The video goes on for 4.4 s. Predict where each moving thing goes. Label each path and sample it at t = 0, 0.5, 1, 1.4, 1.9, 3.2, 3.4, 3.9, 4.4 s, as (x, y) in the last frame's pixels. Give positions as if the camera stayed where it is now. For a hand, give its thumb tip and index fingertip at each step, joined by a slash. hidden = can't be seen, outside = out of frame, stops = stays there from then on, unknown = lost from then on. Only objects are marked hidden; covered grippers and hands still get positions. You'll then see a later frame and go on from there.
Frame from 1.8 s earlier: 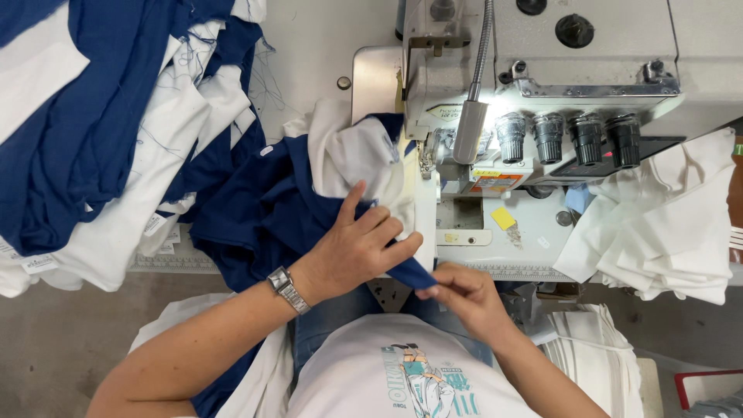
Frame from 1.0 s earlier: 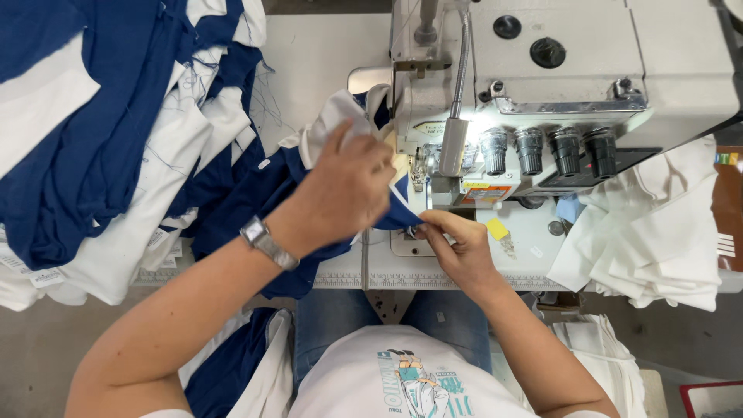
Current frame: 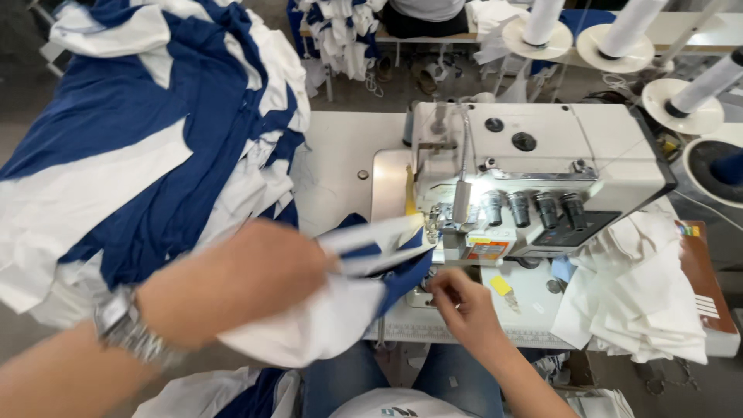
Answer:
navy and white T-shirt: (337, 290) (333, 276) (327, 253) (331, 254) (359, 257) (353, 251) (352, 252) (349, 237) (346, 234)
left hand: (302, 298)/(301, 294) (296, 295)/(288, 292) (289, 296)/(267, 322) (291, 326)/(268, 340) (341, 303)/(313, 297) (390, 277)/(389, 286) (370, 290)/(391, 275) (374, 249)/(390, 251) (389, 251)/(392, 262)
right hand: (438, 293)/(432, 299) (348, 292)/(338, 282) (397, 280)/(387, 267) (400, 273)/(401, 271) (439, 326)/(427, 323) (434, 345)/(430, 342) (435, 343)/(428, 339) (433, 309)/(428, 311) (427, 302)/(421, 299)

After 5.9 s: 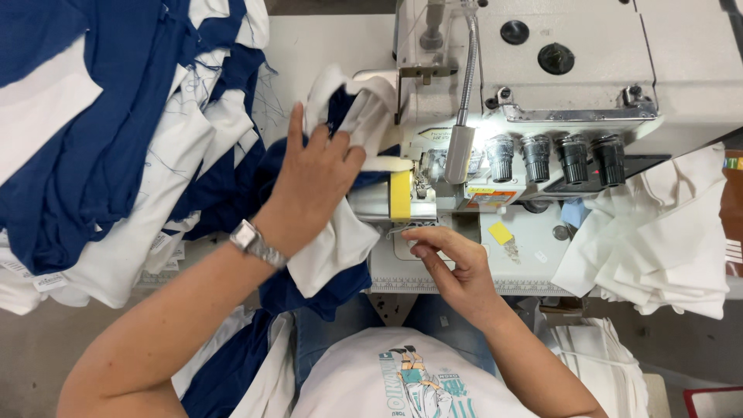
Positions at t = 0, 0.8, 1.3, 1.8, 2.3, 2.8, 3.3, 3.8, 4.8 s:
navy and white T-shirt: (325, 209) (330, 243) (328, 245) (270, 306) outside (218, 380) stops
navy and white T-shirt: (75, 58) (75, 58) (75, 58) (75, 58) (75, 58) (78, 33) (111, 151) (198, 262) (339, 124)
left hand: (341, 166)/(349, 167) (319, 231)/(311, 218) (316, 252)/(307, 228) outside outside (53, 176)/(38, 157) (184, 320)/(172, 331) outside (167, 144)/(204, 113)
right hand: (422, 255)/(410, 240) (427, 281)/(435, 260) (435, 282)/(441, 249) (384, 286)/(377, 272) outside (305, 321)/(296, 317) (239, 256)/(217, 207) (313, 324)/(304, 314) (422, 196)/(422, 151)

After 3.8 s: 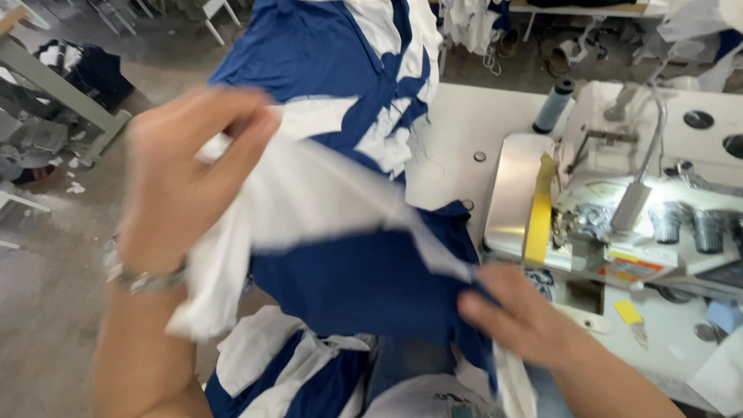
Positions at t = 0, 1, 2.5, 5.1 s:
navy and white T-shirt: (342, 250) (500, 181) (484, 200) (467, 195)
left hand: (273, 160)/(269, 161) (373, 152)/(404, 136) (536, 203)/(533, 188) unknown
right hand: (465, 309)/(446, 305) (591, 226)/(599, 189) (552, 306)/(541, 297) unknown

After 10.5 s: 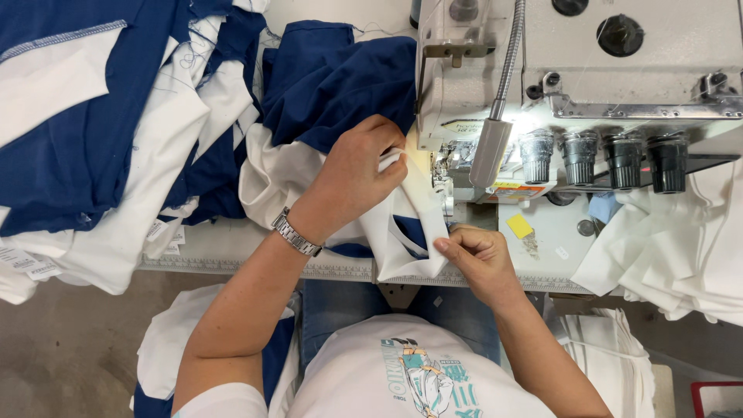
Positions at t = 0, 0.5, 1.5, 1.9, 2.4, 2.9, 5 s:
navy and white T-shirt: (331, 145) (331, 145) (332, 135) (333, 135) (333, 135) (333, 135) (329, 175)
white fabric collar band: (409, 226) (409, 223) (402, 200) (402, 217) (436, 253) (416, 243) (459, 188)
left hand: (403, 163)/(403, 163) (399, 162)/(398, 162) (408, 117)/(410, 106) (364, 258)/(359, 204) (421, 335)/(430, 319) (395, 306)/(394, 294) (419, 267)/(427, 259)
right hand: (440, 248)/(443, 265) (435, 252)/(449, 252) (441, 229)/(433, 208) (460, 264)/(459, 231) (457, 348)/(445, 274) (411, 314)/(407, 305) unknown

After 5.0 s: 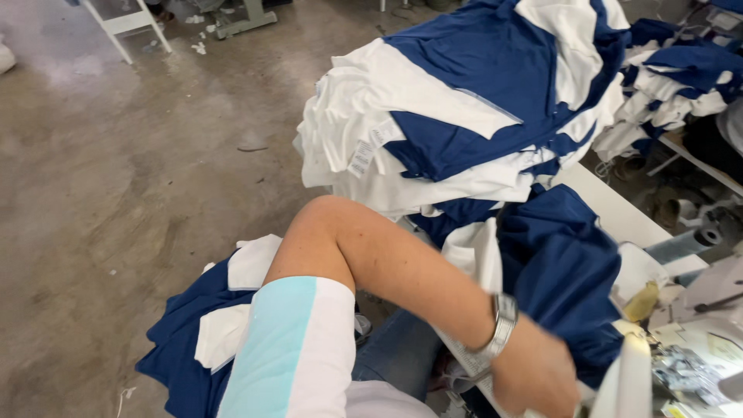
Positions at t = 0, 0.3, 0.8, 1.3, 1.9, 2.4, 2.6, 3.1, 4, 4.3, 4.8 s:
navy and white T-shirt: (546, 279) (520, 291) (539, 295) (569, 300) (573, 298) (574, 302) (554, 301) (566, 306) (555, 296) stops
white fabric collar band: (627, 377) (594, 380) (587, 381) (583, 371) (562, 342) (574, 411) (569, 417) (581, 413) (580, 401) (581, 398) (579, 384)
left hand: (533, 400)/(541, 401) (524, 386)/(514, 380) (514, 389)/(485, 389) (470, 349)/(476, 359) (488, 345)/(464, 334) (570, 386)/(567, 381) (547, 395)/(547, 381) (555, 392)/(542, 380) (560, 394)/(555, 387) (563, 377)/(550, 373) (572, 362)/(560, 355)

